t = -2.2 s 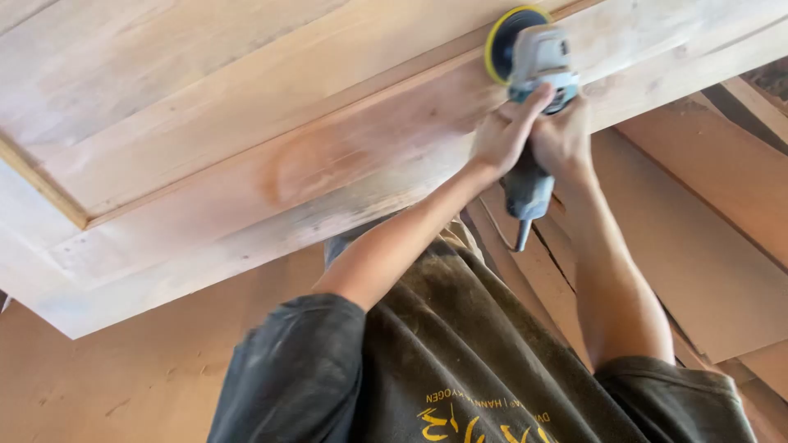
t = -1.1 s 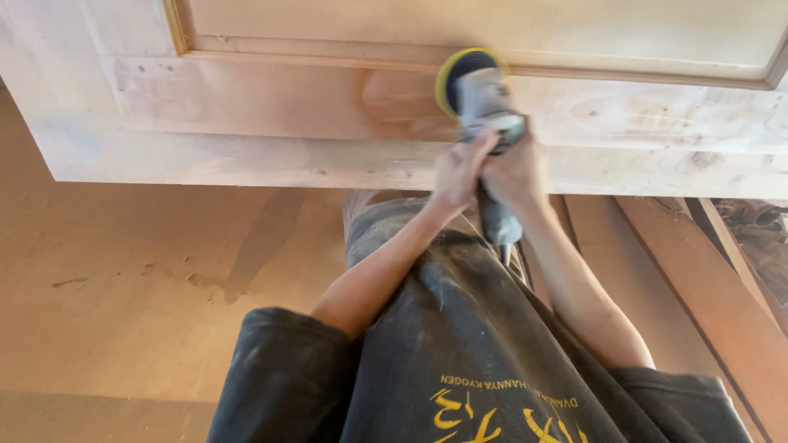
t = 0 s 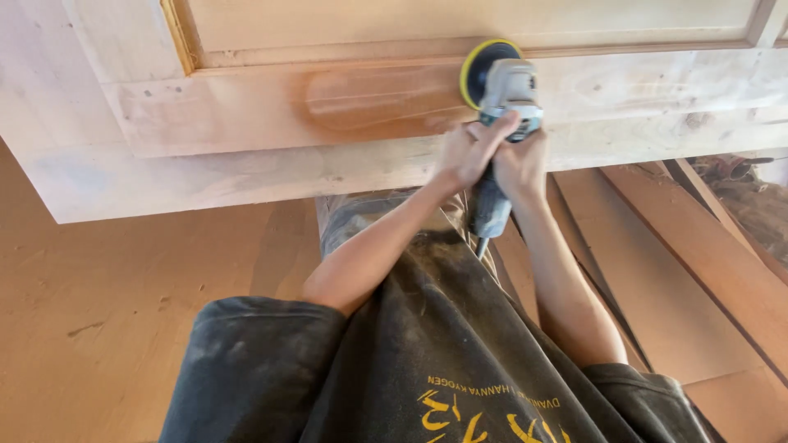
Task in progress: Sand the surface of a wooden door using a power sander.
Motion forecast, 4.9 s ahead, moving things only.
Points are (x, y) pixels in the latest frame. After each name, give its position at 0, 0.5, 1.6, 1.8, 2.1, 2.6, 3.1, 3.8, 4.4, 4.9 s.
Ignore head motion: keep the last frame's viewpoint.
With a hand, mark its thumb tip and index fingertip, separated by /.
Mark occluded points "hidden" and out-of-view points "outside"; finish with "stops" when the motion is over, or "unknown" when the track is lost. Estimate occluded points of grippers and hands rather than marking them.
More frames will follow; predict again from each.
grey and teal power sander with yellow-rimmed disc: (505, 126) (529, 119) (542, 153) (465, 158) (508, 170) (462, 166) (586, 161) (314, 175) (406, 160) (402, 170)
left hand: (524, 111)/(506, 144) (550, 116)/(527, 140) (559, 162)/(541, 174) (473, 159)/(469, 176) (515, 176)/(499, 194) (470, 168)/(463, 198) (615, 168)/(582, 179) (310, 196)/(335, 172) (410, 162)/(438, 177) (396, 176)/(429, 182)
right hand: (482, 125)/(485, 129) (507, 116)/(512, 107) (524, 160)/(538, 138) (447, 176)/(477, 142) (490, 172)/(513, 150) (442, 185)/(465, 158) (560, 157)/(574, 152) (327, 204)/(339, 163) (390, 177)/(402, 154) (397, 182)/(408, 156)

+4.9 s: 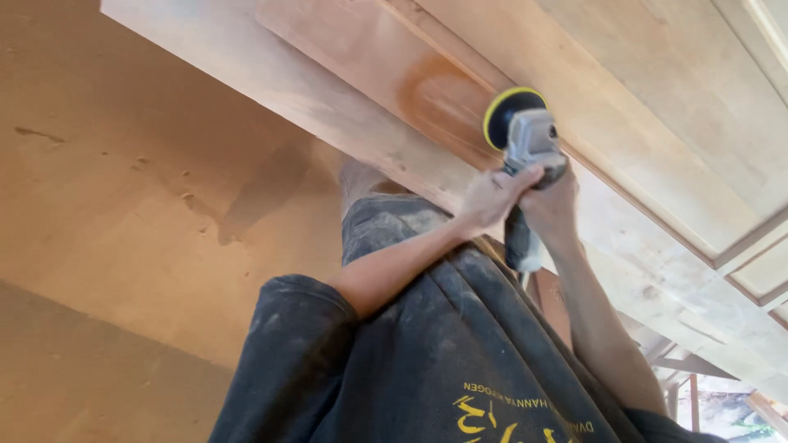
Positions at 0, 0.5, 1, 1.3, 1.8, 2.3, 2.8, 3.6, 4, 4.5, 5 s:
grey and teal power sander with yellow-rimmed disc: (529, 167) (433, 79) (400, 50) (416, 33) (384, 55) (360, 95) (377, 106) (396, 17) (409, 33) (429, 33) (377, 115)
left hand: (551, 168)/(534, 193) (426, 71)/(435, 116) (387, 45)/(411, 81) (404, 23)/(436, 63) (378, 43)/(404, 82) (354, 92)/(379, 127) (373, 106)/(389, 142) (369, 10)/(411, 46) (388, 27)/(423, 68) (414, 25)/(443, 76) (370, 118)/(387, 153)
right hand: (516, 174)/(532, 159) (418, 92)/(444, 75) (393, 73)/(415, 44) (405, 50)/(417, 22) (358, 66)/(382, 51) (345, 102)/(372, 93) (357, 118)/(388, 107) (380, 41)/(407, 2) (389, 54)/(416, 21) (412, 49)/(437, 19) (364, 136)/(391, 112)

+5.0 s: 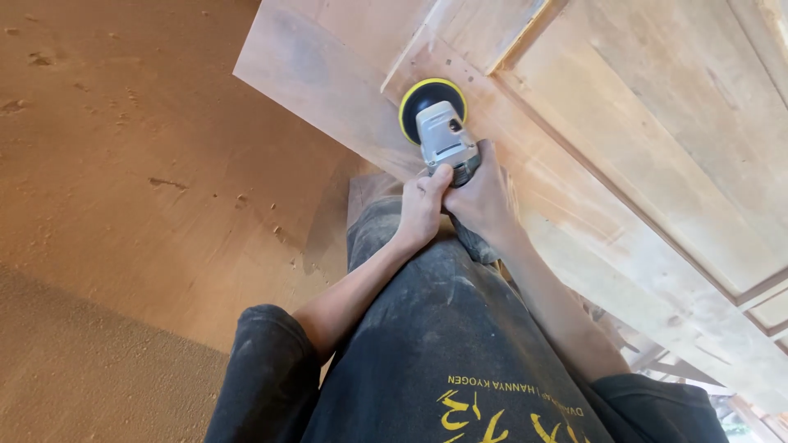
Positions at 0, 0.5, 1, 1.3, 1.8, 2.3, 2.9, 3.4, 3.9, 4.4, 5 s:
grey and teal power sander with yellow-rimmed disc: (452, 161) (507, 172) (495, 193) (422, 128) (423, 134) (400, 134) (494, 160) (478, 159) (491, 181) (483, 152) (588, 222)
left hand: (450, 167)/(457, 198) (513, 187)/(500, 212) (499, 202)/(492, 225) (408, 128)/(424, 166) (422, 129)/(426, 155) (396, 123)/(410, 131) (515, 161)/(500, 189) (486, 157)/(476, 187) (504, 180)/(491, 206) (493, 149)/(481, 174) (621, 224)/(574, 238)
right hand: (438, 181)/(461, 157) (483, 179)/(507, 163) (471, 201)/(498, 184) (405, 144)/(435, 121) (406, 141)/(433, 132) (383, 150)/(412, 132) (472, 161)/(496, 150) (460, 162)/(486, 153) (477, 180)/(497, 173) (468, 146)/(488, 142) (570, 201)/(583, 206)

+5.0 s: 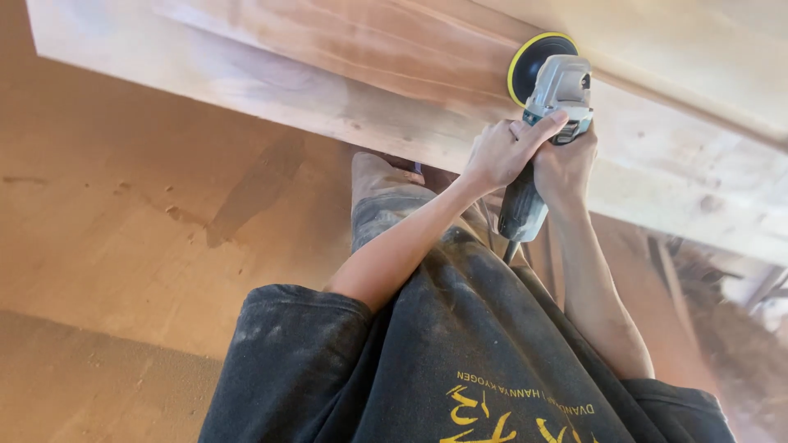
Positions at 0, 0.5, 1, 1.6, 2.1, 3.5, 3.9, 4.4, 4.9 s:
grey and teal power sander with yellow-rimmed disc: (548, 127) (613, 125) (575, 121) (678, 144) (488, 65) (469, 85) (528, 76) (561, 93) (421, 62)
left hand: (566, 116)/(542, 152) (641, 130)/(595, 159) (559, 126)/(543, 154) (705, 145)/(645, 182) (481, 69)/(498, 101) (461, 80)/(477, 94) (534, 78)/(524, 103) (570, 94)/(545, 132) (406, 64)/(422, 89)
right hand: (522, 110)/(548, 109) (588, 121)/(616, 120) (572, 127)/(588, 128) (646, 145)/(673, 137) (478, 99)/(502, 62) (450, 117)/(480, 67) (511, 72)/(527, 64) (538, 88)/(563, 82) (408, 90)/(437, 63)

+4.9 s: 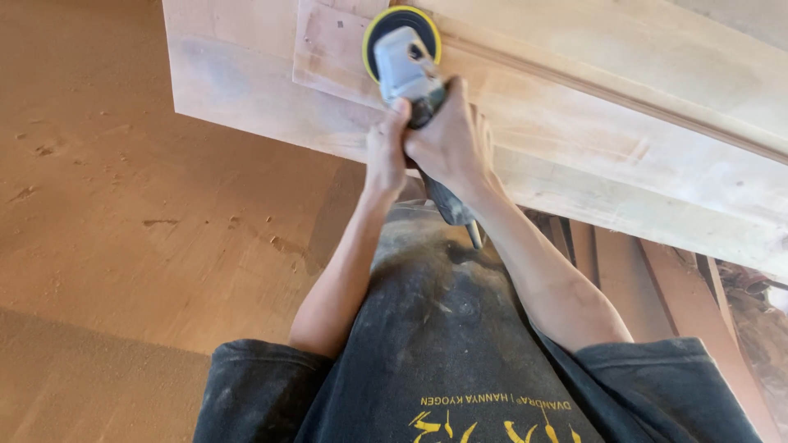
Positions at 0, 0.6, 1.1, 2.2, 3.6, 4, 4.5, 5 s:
grey and teal power sander with yellow-rimmed disc: (419, 101) (457, 107) (602, 143) (619, 160) (463, 76) (549, 131) (608, 172) (699, 194)
left hand: (401, 105)/(422, 122) (441, 110)/(461, 126) (623, 146)/(598, 174) (622, 167)/(596, 189) (448, 63)/(452, 94) (535, 130)/(511, 163) (627, 181)/(578, 189) (732, 197)/(659, 211)
right hand: (404, 129)/(434, 102) (442, 129)/(476, 109) (579, 138)/(601, 133) (612, 160)/(627, 149) (445, 106)/(482, 84) (535, 150)/(557, 142) (600, 185)/(610, 175) (690, 183)/(693, 190)

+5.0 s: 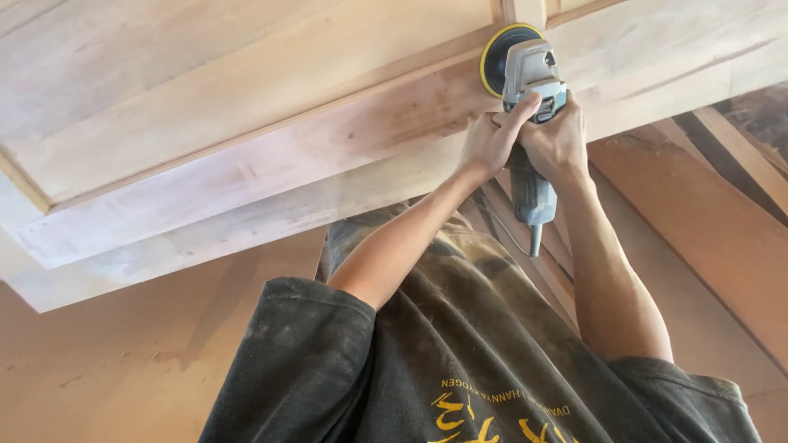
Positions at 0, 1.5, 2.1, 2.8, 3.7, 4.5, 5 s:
grey and teal power sander with yellow-rimmed disc: (533, 110) (516, 142) (647, 129) (757, 162) (703, 127) (605, 103) (631, 78)
left hand: (544, 101)/(526, 142) (528, 138)/(502, 181) (546, 136)/(516, 166) (536, 239)/(510, 244) (658, 171)/(620, 168) (632, 100)/(587, 116) (661, 78)/(605, 97)
right hand: (510, 109)/(534, 106) (498, 150)/(521, 139) (640, 118)/(647, 112) outside/(784, 130) (774, 109)/(707, 96) (577, 116)/(609, 97) (607, 83)/(636, 66)

